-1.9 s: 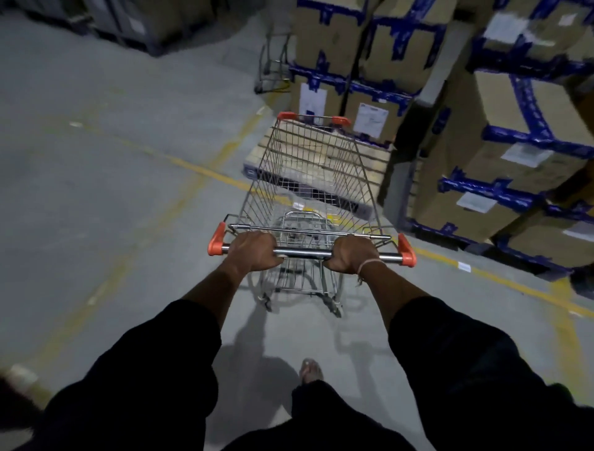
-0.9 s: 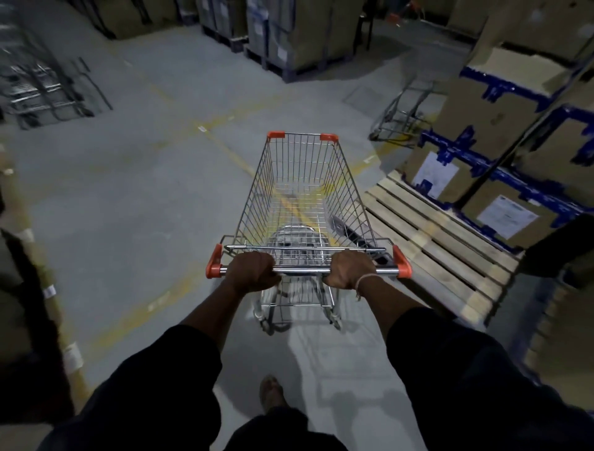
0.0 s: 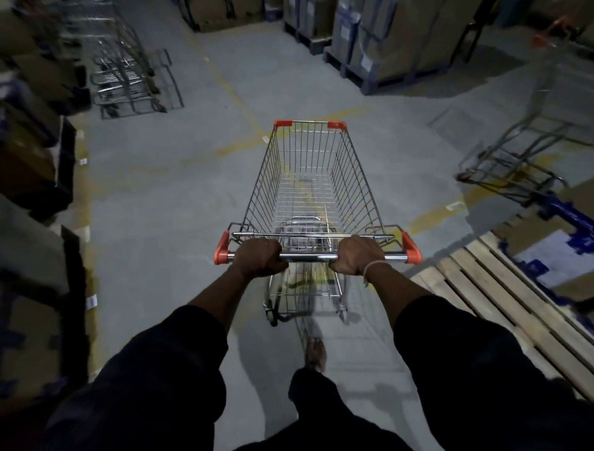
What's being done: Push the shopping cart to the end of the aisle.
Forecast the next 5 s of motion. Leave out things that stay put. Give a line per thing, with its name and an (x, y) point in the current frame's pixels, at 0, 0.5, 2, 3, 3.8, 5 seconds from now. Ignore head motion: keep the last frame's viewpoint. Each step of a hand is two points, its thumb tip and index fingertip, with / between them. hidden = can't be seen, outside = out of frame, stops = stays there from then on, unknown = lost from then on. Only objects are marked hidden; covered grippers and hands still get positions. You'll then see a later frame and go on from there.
wire shopping cart with two orange front corners: (308, 193) (274, 156) (208, 75) (152, 54) (114, 53) (75, 52)
left hand: (285, 262)/(271, 259) (270, 191)/(261, 192) (210, 67)/(202, 71) (157, 30)/(150, 39) (134, 22)/(128, 27) (103, 12)/(99, 18)
right hand: (331, 264)/(345, 260) (307, 187)/(316, 183) (230, 60)/(236, 60) (171, 29)/(178, 30) (145, 14)/(149, 15) (109, 7)/(111, 1)

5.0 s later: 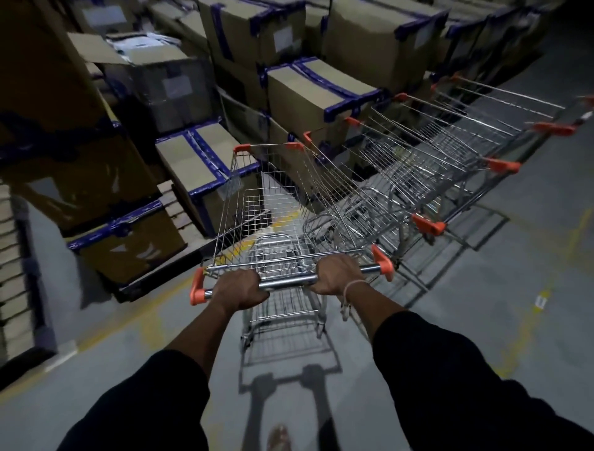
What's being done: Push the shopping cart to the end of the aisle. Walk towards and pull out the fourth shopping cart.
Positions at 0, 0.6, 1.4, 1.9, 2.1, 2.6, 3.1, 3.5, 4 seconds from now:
wire shopping cart with two orange front corners: (277, 221) (277, 213) (282, 224) (282, 224) (282, 223) (291, 237) (291, 237) hidden hidden
left hand: (267, 291)/(252, 289) (304, 272)/(284, 272) (346, 288)/(329, 291) (347, 292)/(335, 287) (348, 302)/(333, 286) (330, 421)/(295, 385) outside unknown
right hand: (304, 286)/(328, 279) (337, 261)/(356, 255) (378, 267)/(395, 256) (381, 267)/(398, 256) (377, 273)/(378, 251) (356, 358)/(327, 296) outside unknown

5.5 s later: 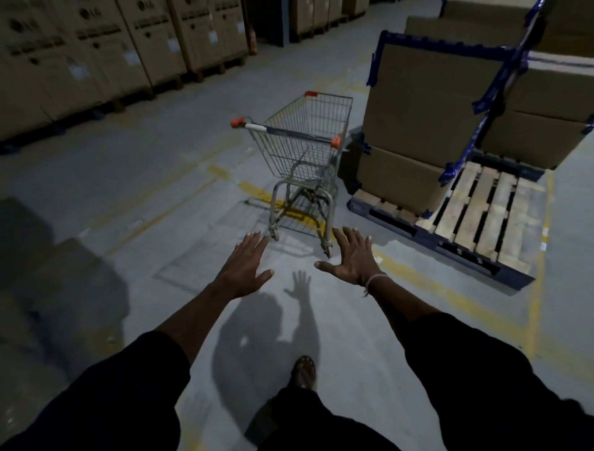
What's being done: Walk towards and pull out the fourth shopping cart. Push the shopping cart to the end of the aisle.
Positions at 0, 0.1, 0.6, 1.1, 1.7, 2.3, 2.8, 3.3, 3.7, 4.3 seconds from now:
wire shopping cart with one orange front corner: (304, 149) (304, 149) (304, 149) (318, 148) (321, 156) (329, 175) (352, 203) (396, 246) (421, 301) (430, 415)
left hand: (271, 269)/(263, 235) (268, 243)/(262, 212) (270, 160)/(267, 138) (271, 139)/(275, 130) (276, 143)/(270, 141) (261, 168)/(256, 165) (257, 192)/(256, 185) (273, 207)/(277, 199) (284, 226)/(294, 220) (298, 269)/(316, 262)
right hand: (318, 261)/(335, 227) (310, 233)/(327, 205) (292, 151)/(310, 135) (286, 144)/(304, 136) (283, 144)/(301, 152) (264, 173)/(281, 180) (257, 201)/(270, 210) (271, 219)/(277, 229) (272, 238)/(272, 253) (270, 288)/(255, 304)

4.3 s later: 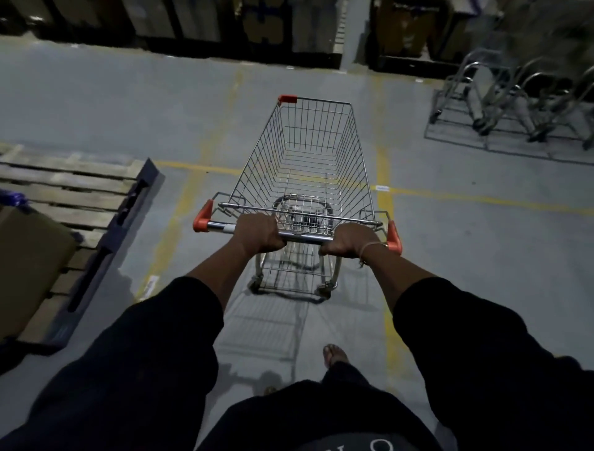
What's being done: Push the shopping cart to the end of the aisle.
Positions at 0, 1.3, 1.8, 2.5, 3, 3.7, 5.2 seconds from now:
wire shopping cart with one orange front corner: (306, 175) (415, 86) (434, 45) (455, 11) outside outside outside
left hand: (283, 240)/(266, 230) (387, 136)/(371, 129) (411, 86)/(397, 82) (438, 41)/(426, 38) (451, 22)/(439, 20) outside outside
right hand: (319, 249)/(341, 250) (416, 144)/(431, 148) (434, 91)/(449, 95) (460, 44)/(470, 47) (470, 23)/(482, 24) outside outside

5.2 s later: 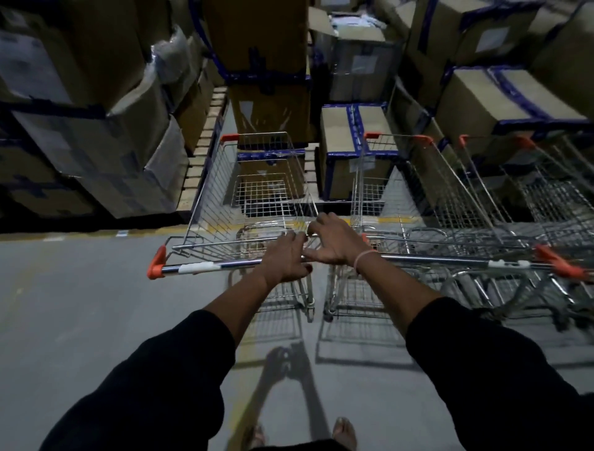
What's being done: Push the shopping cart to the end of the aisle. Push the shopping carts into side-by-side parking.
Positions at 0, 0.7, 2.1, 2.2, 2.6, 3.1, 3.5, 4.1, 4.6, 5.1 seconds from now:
wire shopping cart with two orange front corners: (408, 214) (407, 214) (376, 205) (376, 206) (376, 209) (377, 207) (375, 206) (379, 208) (370, 209) (370, 209)
wire shopping cart with two orange front corners: (529, 214) (529, 214) (529, 214) (529, 214) (529, 214) (529, 214) (529, 214) (567, 215) (568, 210) (558, 202)
left hand: (310, 269)/(302, 240) (399, 265)/(382, 246) (375, 256)/(362, 257) (376, 255)/(361, 257) (371, 258)/(357, 259) (380, 266)/(360, 255) (438, 264)/(427, 246) (557, 275)/(540, 236) (593, 279)/(556, 245) (566, 255)/(539, 240)
right hand: (301, 252)/(314, 235) (412, 271)/(423, 264) (392, 256)/(405, 254) (391, 257)/(404, 255) (386, 264)/(402, 258) (390, 265)/(398, 252) (445, 264)/(448, 239) (573, 289)/(573, 266) (558, 263)/(565, 264) (552, 260)/(559, 254)

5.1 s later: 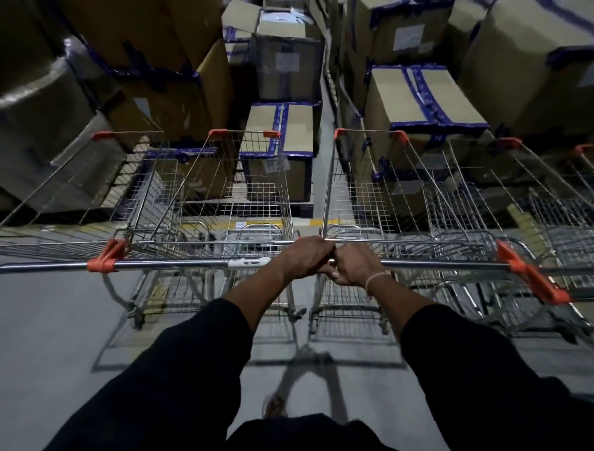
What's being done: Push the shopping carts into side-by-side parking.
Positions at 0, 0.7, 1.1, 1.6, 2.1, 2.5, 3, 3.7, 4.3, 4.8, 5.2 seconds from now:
wire shopping cart with two orange front corners: (388, 212) (376, 209) (369, 205) (369, 206) (367, 205) (370, 208) (375, 208) (375, 208) (375, 208) (387, 210) (383, 208)
wire shopping cart with one orange front corner: (524, 219) (524, 219) (524, 219) (524, 219) (524, 219) (513, 218) (515, 227) (479, 211) (474, 206) (465, 207) (466, 206)
left hand: (339, 271)/(328, 253) (348, 269)/(325, 254) (347, 268)/(326, 255) (348, 269)/(322, 256) (389, 268)/(360, 249) (489, 274)/(466, 244) outside/(569, 283) (561, 283)/(528, 264) (549, 275)/(510, 255) (550, 278)/(517, 263) (546, 277)/(513, 257)
right hand: (332, 275)/(341, 269) (420, 267)/(432, 262) (421, 262)/(431, 257) (416, 266)/(427, 257) (411, 275)/(417, 245) (518, 246)/(514, 240) outside outside (584, 272)/outside (583, 272)/(590, 265) (574, 276)/(589, 263)

